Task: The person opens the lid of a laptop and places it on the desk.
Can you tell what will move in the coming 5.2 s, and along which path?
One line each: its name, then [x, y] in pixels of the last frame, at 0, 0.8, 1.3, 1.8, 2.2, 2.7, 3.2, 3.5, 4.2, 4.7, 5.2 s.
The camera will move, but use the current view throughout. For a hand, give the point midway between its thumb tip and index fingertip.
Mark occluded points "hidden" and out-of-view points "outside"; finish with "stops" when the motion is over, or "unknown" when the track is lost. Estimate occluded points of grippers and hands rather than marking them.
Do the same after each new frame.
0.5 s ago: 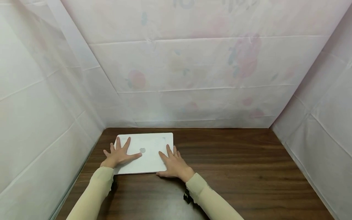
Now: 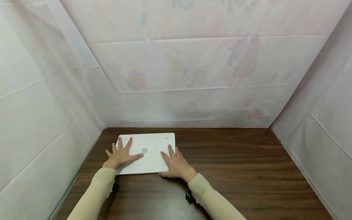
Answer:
white Apple laptop: [143, 153] [146, 154] [148, 154] [150, 154] [152, 155] [156, 155] [159, 155] [161, 155] [165, 156] [168, 156] [171, 157]

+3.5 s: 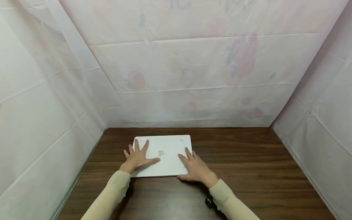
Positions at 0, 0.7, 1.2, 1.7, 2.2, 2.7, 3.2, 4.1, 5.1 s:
white Apple laptop: [161, 155] [165, 156] [168, 156] [172, 157] [174, 157] [177, 156] [180, 157] [185, 157] [187, 157]
right hand: [173, 166] [178, 167] [181, 167] [184, 168] unknown

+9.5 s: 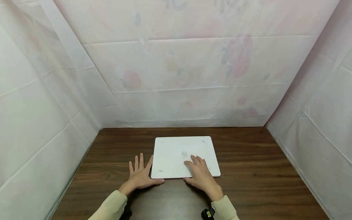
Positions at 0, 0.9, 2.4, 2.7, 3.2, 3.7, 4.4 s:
right hand: [180, 172] [180, 168] [179, 172] [179, 170] [180, 167] [180, 163] [180, 154]

